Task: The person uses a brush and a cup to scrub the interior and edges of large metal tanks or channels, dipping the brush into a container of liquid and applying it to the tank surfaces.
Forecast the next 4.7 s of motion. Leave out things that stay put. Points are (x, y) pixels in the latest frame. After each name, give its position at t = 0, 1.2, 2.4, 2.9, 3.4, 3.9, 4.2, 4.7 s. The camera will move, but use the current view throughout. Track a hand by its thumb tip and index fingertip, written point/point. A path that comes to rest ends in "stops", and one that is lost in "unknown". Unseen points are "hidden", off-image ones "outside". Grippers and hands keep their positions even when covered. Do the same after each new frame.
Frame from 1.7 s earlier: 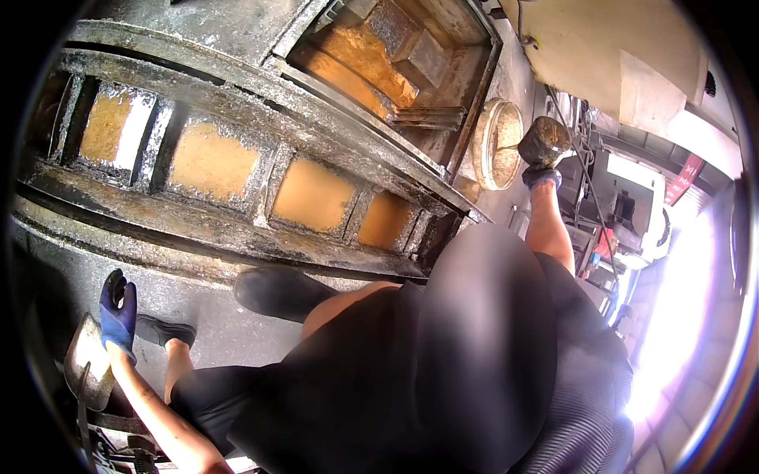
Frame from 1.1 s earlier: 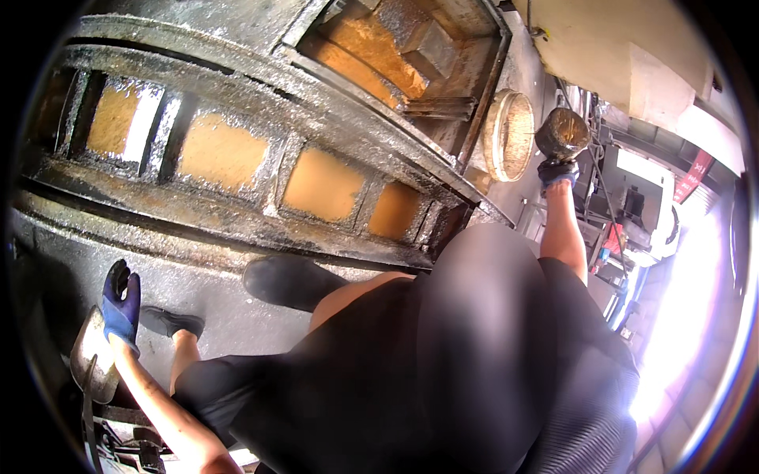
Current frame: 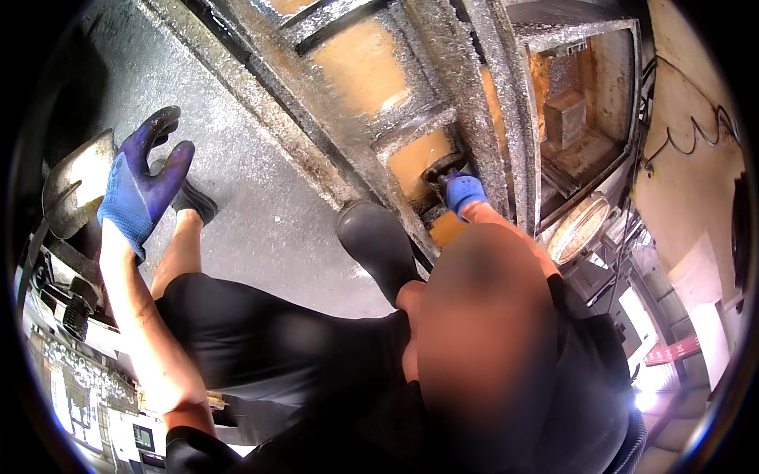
dirty metal cup: (444, 173) (434, 175) (544, 201) (608, 248) (615, 264) (582, 223) (454, 160) (392, 99)
left hand: (183, 146)/(172, 111) (191, 152)/(178, 117) (191, 141)/(187, 108) (184, 124)/(183, 97) (185, 127)/(185, 101) (188, 132)/(186, 103) (193, 140)/(185, 105) (175, 178)/(162, 135)
right hand: (446, 186)/(445, 183) (432, 189)/(433, 190) (553, 235)/(556, 225) (595, 265)/(598, 264) (593, 269)/(595, 272) (620, 230)/(609, 216) (459, 168)/(480, 159) (388, 99)/(392, 86)

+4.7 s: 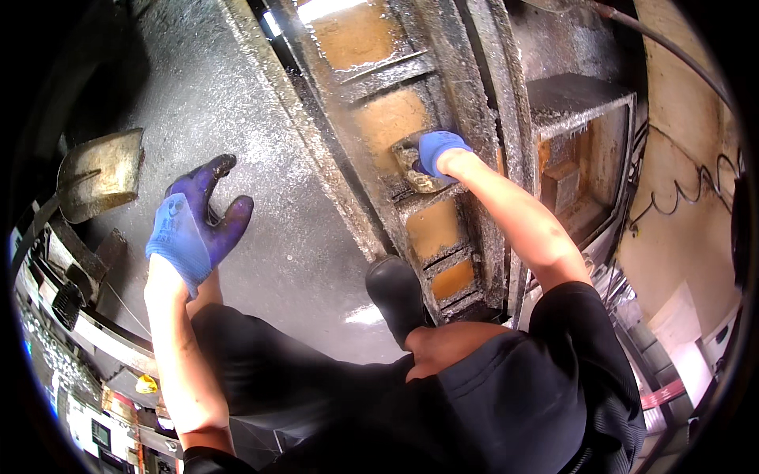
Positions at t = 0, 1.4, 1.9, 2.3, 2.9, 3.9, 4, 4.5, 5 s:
dirty metal cup: (419, 164) (384, 131) (420, 124) (414, 166) (406, 116) (384, 127) (382, 129) (483, 142) (605, 291)
left hand: (237, 205)/(227, 160) (245, 204)/(230, 164) (239, 201)/(227, 156) (244, 203)/(232, 159) (242, 210)/(227, 165) (247, 211)/(235, 170) (249, 205)/(235, 166) (256, 189)/(248, 146) (243, 161)/(245, 132)
right hand: (416, 164)/(420, 151) (372, 122)/(373, 123) (422, 133)/(425, 126) (413, 157)/(420, 151) (403, 106)/(401, 105) (372, 116)/(373, 116) (378, 118)/(379, 118) (487, 176)/(489, 166) (606, 305)/(604, 302)

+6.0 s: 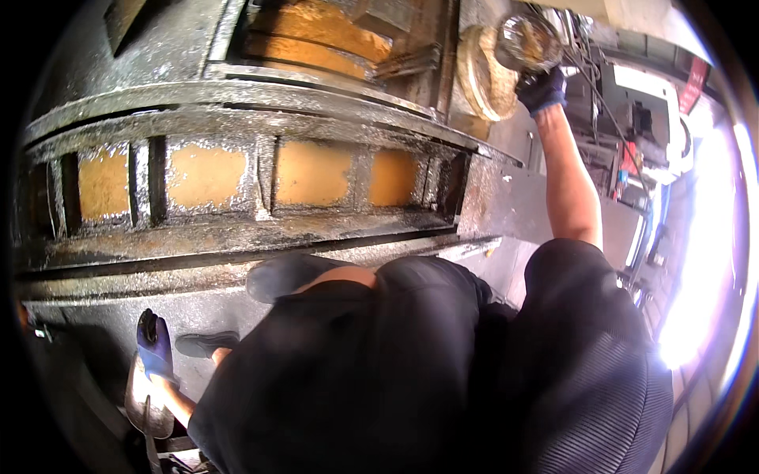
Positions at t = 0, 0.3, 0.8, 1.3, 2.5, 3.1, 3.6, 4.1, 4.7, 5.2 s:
dirty metal cup: (528, 44) (405, 124) (332, 178) (305, 175) (299, 178) (322, 170) (303, 175) (315, 184) (304, 174) (463, 82)
left hand: (155, 321)/(146, 309) (154, 315)/(142, 303) (162, 339)/(145, 327) (163, 343)/(145, 330) (161, 337)/(142, 322) (163, 338)/(144, 324) (162, 339)/(142, 325) (165, 338)/(145, 324) (160, 328)/(142, 315) (148, 306)/(133, 298)
right hand: (547, 61)/(534, 55) (449, 103)/(442, 103) (332, 185)/(336, 181) (303, 171)/(303, 170) (316, 188)/(312, 182) (320, 169)/(323, 165) (329, 183)/(323, 183) (319, 193)/(322, 191) (328, 189)/(324, 183) (495, 94)/(496, 86)

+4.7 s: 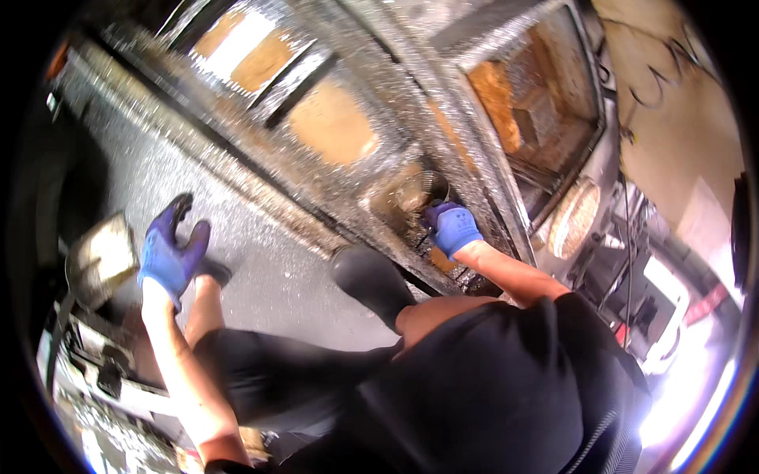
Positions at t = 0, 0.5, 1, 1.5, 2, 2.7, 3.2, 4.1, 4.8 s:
dirty metal cup: (419, 199) (569, 218) (597, 230) (581, 228) (579, 216) (574, 215) (579, 223) (564, 271) (466, 256)
left hand: (201, 227)/(186, 198) (196, 195)/(183, 174) (180, 197)/(172, 178) (195, 162)/(188, 121) (330, 73)/(361, 19) (501, 70)/(483, 11) (447, 49)/(449, 26) (451, 54)/(453, 26) (422, 23)/(425, 1)
right hand: (429, 225)/(429, 218) (584, 239)/(587, 233) (579, 245)/(581, 246) (567, 236)/(571, 237) (560, 221)/(562, 225) (563, 220)/(567, 226) (571, 221)/(574, 224) (582, 291)/(574, 286) (460, 265)/(459, 266)

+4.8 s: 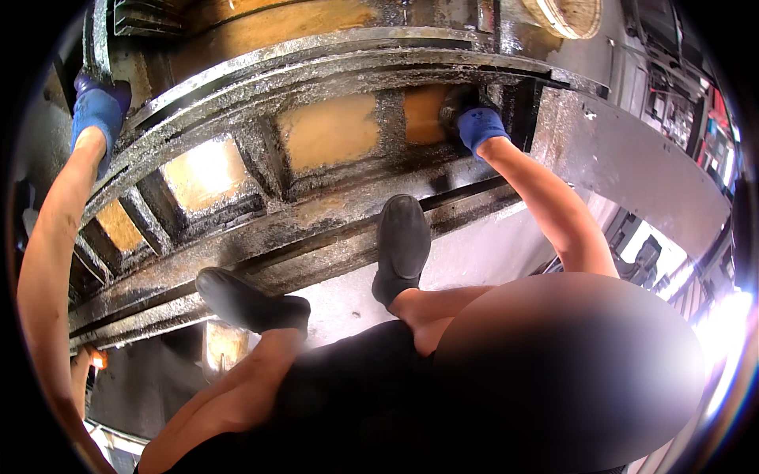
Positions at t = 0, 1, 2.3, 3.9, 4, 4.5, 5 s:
dirty metal cup: (465, 109) (437, 106) outside (456, 118) (457, 111) (475, 108) (438, 115)
left hand: (115, 85)/(97, 79) (108, 88)/(83, 92) (118, 88)/(92, 75) (113, 89)/(85, 84) (116, 83)/(90, 78) (111, 89)/(87, 90) (110, 94)/(86, 96)
right hand: (465, 125)/(467, 126) (415, 128)/(415, 127) (627, 25)/(619, 10) (451, 134)/(469, 121) (449, 125)/(473, 117) (456, 124)/(501, 100) (420, 137)/(459, 103)

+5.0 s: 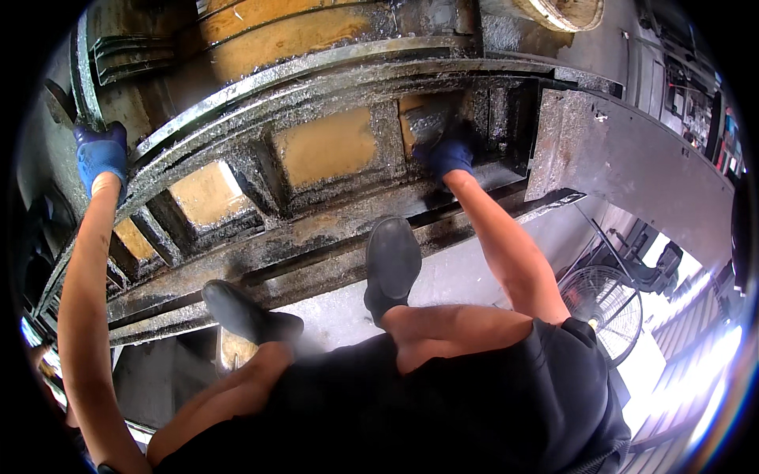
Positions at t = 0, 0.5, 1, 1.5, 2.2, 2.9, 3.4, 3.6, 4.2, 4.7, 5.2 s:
dirty metal cup: (436, 123) (440, 147) (621, 19) outside (498, 136) (450, 117) (440, 122) (444, 149) outside (619, 6) (525, 131)
left hand: (109, 127)/(88, 129) (109, 123)/(88, 121) (108, 125)/(85, 114) (112, 122)/(87, 114) (108, 124)/(86, 120) (107, 126)/(87, 127) (107, 123)/(87, 123) (106, 130)/(84, 128) (113, 123)/(89, 116) stops
right hand: (419, 147)/(458, 109) (456, 162)/(470, 119) (617, 56)/(639, 43) (565, 4)/(645, 11) (489, 157)/(536, 134) (422, 117)/(478, 108) (438, 136)/(447, 106) (473, 163)/(474, 121) outside/(652, 15) (577, 11)/(658, 27) (516, 151)/(563, 134)

